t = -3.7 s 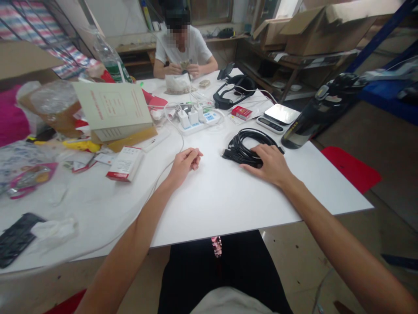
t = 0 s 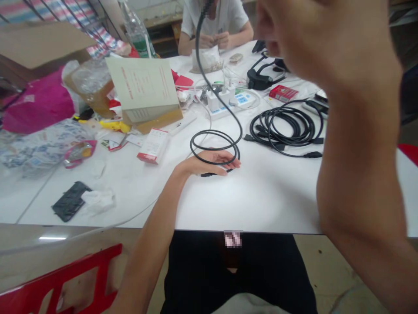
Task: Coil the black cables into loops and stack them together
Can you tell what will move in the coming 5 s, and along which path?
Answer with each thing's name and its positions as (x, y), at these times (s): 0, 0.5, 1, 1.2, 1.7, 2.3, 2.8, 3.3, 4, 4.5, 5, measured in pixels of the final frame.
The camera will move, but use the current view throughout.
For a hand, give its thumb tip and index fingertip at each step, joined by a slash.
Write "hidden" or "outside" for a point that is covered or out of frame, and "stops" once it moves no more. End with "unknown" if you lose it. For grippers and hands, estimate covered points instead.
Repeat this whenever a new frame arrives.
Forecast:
black HDMI cable: (216, 140) (223, 137) (232, 135) (225, 131) (226, 135) (225, 147) (227, 152) (236, 170) (235, 168) (235, 167) (236, 175)
left hand: (231, 179)/(239, 166) (227, 177)/(235, 160) (226, 176)/(235, 166) (225, 176)/(231, 166) (223, 171)/(226, 162) (208, 126)/(212, 129) (219, 134)/(217, 133) (228, 146)/(223, 149) (215, 133)/(215, 134) (230, 149)/(228, 145) (230, 147)/(228, 149)

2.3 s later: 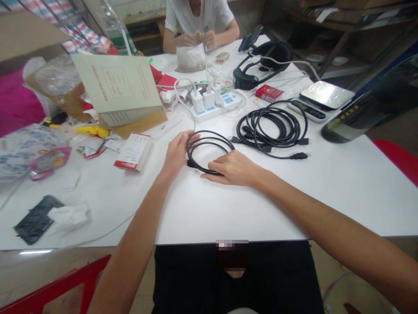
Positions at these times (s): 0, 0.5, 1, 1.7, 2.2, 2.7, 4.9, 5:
black HDMI cable: (210, 152) (213, 157) (222, 175) (222, 173) (221, 172) (223, 181) (220, 189) (220, 189)
black HDMI cable: hidden hidden hidden hidden (271, 123) (271, 123) (203, 123) (203, 124)
left hand: (190, 131)/(196, 133) (202, 139)/(202, 138) (212, 152)/(208, 154) (199, 138)/(199, 138) (215, 155)/(213, 150) (215, 153)/(213, 153) (181, 133)/(195, 136) (181, 134)/(192, 136)
right hand: (203, 178)/(215, 172) (204, 191)/(220, 174) (241, 122)/(251, 140) (232, 134)/(251, 119) (240, 130)/(236, 121) (241, 130)/(234, 106) (246, 24)/(243, 69) outside/(254, 56)

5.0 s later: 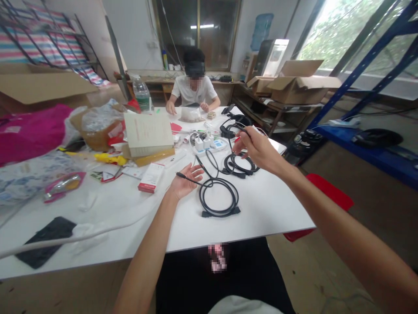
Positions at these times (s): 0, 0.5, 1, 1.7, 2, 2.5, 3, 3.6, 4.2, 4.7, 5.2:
black HDMI cable: (212, 160) (220, 145) (231, 151) (205, 171) (209, 169) (211, 169) (207, 174) (221, 162) (214, 169) (218, 184) (220, 192)
left hand: (193, 164)/(201, 166) (191, 167)/(196, 171) (193, 166)/(198, 170) (184, 160)/(199, 163) (187, 156)/(204, 162) (187, 156)/(202, 159) (192, 156)/(206, 163) (207, 165)/(212, 171) (203, 161)/(208, 162) (201, 161)/(210, 168) (210, 168)/(213, 171)
right hand: (238, 132)/(237, 138) (308, 48)/(292, 54) (338, 63)/(305, 67) (201, 196)/(207, 188) (204, 185)/(206, 184) (207, 182)/(204, 185) (202, 194)/(201, 194) (229, 163)/(224, 168) (204, 187)/(207, 179) (212, 211)/(219, 202) (215, 222)/(224, 211)

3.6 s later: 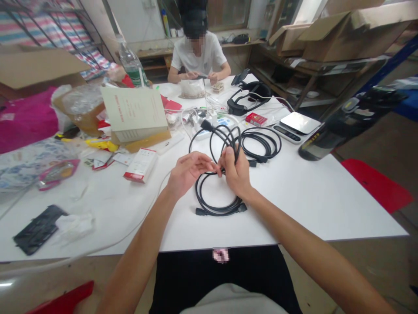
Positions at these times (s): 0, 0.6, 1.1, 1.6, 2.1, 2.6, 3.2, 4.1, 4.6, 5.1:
black HDMI cable: (217, 147) (212, 156) (216, 176) (219, 185) (217, 190) (219, 188) (224, 195) stops
black HDMI cable: hidden hidden hidden hidden hidden (255, 143) (256, 146) outside (280, 40) (255, 67)
left hand: (198, 152)/(204, 160) (196, 146)/(203, 147) (192, 146)/(207, 154) (205, 156)/(211, 159) (215, 174)/(216, 166) (213, 169)/(214, 166) (213, 159)/(215, 161) (202, 154)/(205, 153) (206, 157)/(207, 156) (210, 159)/(207, 151)
right hand: (228, 148)/(224, 155) (198, 179)/(204, 169) (206, 209)/(218, 197) (211, 222)/(223, 209) (220, 201)/(226, 191) (237, 158)/(243, 148) (245, 150)/(248, 154) outside/(338, 19) unknown

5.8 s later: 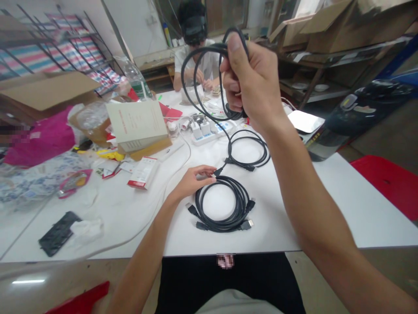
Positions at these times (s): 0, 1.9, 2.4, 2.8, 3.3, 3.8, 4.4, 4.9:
black HDMI cable: (209, 83) hidden hidden (226, 80) (210, 95) (210, 111) (204, 139) (198, 144)
left hand: (217, 179)/(217, 170) (218, 136)/(215, 145) (241, 159)/(235, 136) (226, 169)/(227, 160) (214, 171)/(214, 158) (200, 154)/(208, 155) (197, 154)/(202, 152) (194, 150)/(201, 152)

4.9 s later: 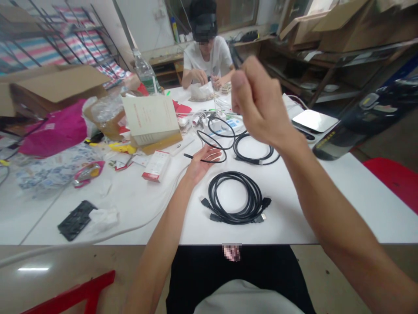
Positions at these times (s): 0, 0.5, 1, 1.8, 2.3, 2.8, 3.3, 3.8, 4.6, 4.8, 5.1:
black HDMI cable: (235, 199) (235, 199) (235, 199) (235, 199) (234, 199) (225, 184) stops
black HDMI cable: (235, 194) (235, 194) (235, 194) (235, 194) (234, 195) (225, 180) (223, 181) stops
black HDMI cable: (217, 138) (213, 143) (212, 147) (224, 143) (250, 134) (247, 138) (220, 160) (219, 157) (224, 168) (224, 175) (223, 180)
left hand: (208, 144)/(215, 147) (203, 143)/(211, 145) (199, 139)/(209, 143) (221, 161)/(219, 170) (238, 188)/(239, 172) (221, 167)/(221, 161) (217, 155)/(217, 154) (206, 144)/(212, 147) (210, 144)/(220, 150) (224, 161)/(224, 154) (225, 170)/(231, 165)
right hand: (233, 80)/(231, 101) (221, 166)/(218, 166) (219, 167)/(217, 166) (220, 168)/(219, 162) (238, 145)/(238, 147) (231, 152)/(233, 154) (209, 193)/(224, 185) (212, 180)/(227, 187) (212, 209)/(221, 191) (216, 212)/(223, 196) (213, 210)/(226, 200)

